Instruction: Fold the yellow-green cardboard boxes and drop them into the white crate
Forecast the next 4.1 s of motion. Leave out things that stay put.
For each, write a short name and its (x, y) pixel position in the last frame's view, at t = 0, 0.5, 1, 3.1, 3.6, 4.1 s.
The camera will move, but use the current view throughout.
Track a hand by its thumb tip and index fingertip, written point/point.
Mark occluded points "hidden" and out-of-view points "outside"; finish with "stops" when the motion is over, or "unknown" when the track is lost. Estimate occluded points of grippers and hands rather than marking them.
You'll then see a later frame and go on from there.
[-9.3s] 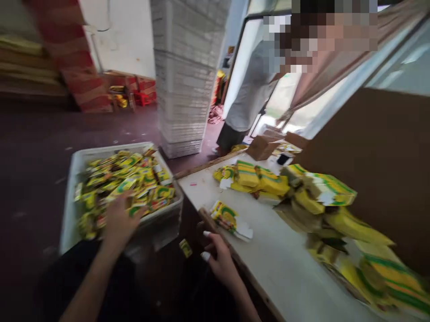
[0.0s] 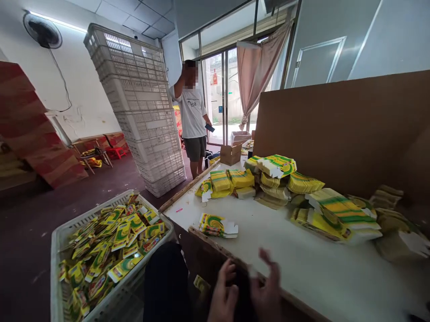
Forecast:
yellow-green cardboard box: (216, 225) (216, 225) (216, 225) (194, 237) (179, 258) (190, 255)
left hand: (230, 285)/(228, 262) outside outside unknown
right hand: (255, 266)/(261, 253) outside outside (207, 251)/(206, 235) unknown

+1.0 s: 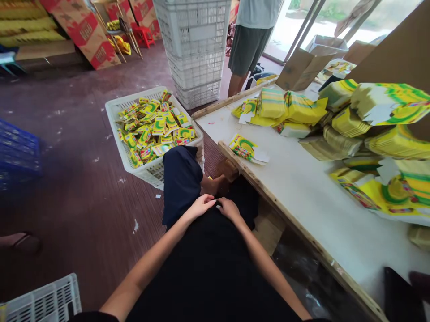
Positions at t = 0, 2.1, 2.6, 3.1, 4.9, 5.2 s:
yellow-green cardboard box: (245, 148) (226, 150) (210, 159) (219, 161) (221, 174) (221, 174)
right hand: (219, 206)/(214, 201) (235, 164)/(239, 152) unknown

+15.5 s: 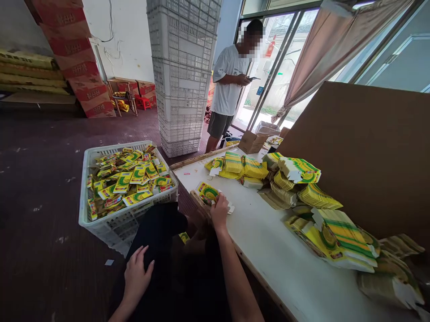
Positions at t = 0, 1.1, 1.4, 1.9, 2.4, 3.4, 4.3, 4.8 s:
yellow-green cardboard box: (211, 193) (209, 193) (213, 191) (216, 193) (159, 229) (157, 239) (176, 234) (184, 227)
left hand: (149, 257)/(148, 247) (150, 268)/(158, 263) (153, 265)/(161, 260) (177, 263)/(177, 261) (158, 229)/(168, 216) (155, 223)/(160, 230) (169, 225)/(170, 224) (183, 247)/(188, 220)
right hand: (216, 204)/(216, 194) (212, 202)/(212, 190) (217, 202)/(219, 191) (219, 202)/(223, 194) (170, 238)/(175, 222) (160, 267)/(159, 251) (185, 242)/(178, 241) (183, 235)/(179, 227)

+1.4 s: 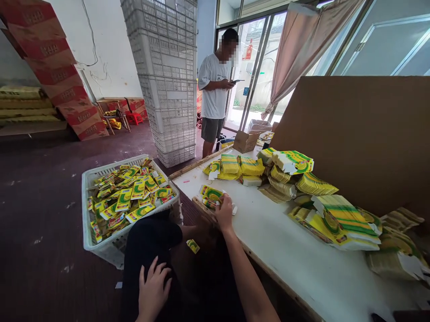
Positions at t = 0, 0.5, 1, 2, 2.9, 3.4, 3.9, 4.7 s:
yellow-green cardboard box: (214, 195) (216, 196) (165, 241) (165, 251) (183, 243) (189, 235) (189, 242) (192, 245)
left hand: (164, 279)/(172, 273) (188, 273)/(188, 271) (164, 240)/(173, 227) (160, 235)/(167, 242) (175, 235)/(175, 234) (192, 255)/(193, 227) (198, 250)/(190, 228) (193, 252)/(196, 237)
right hand: (220, 205)/(219, 194) (221, 204)/(224, 196) (178, 248)/(180, 231) (170, 279)/(167, 263) (193, 250)/(186, 250) (190, 243)/(185, 235) (192, 238)/(187, 226) (193, 243)/(189, 228)

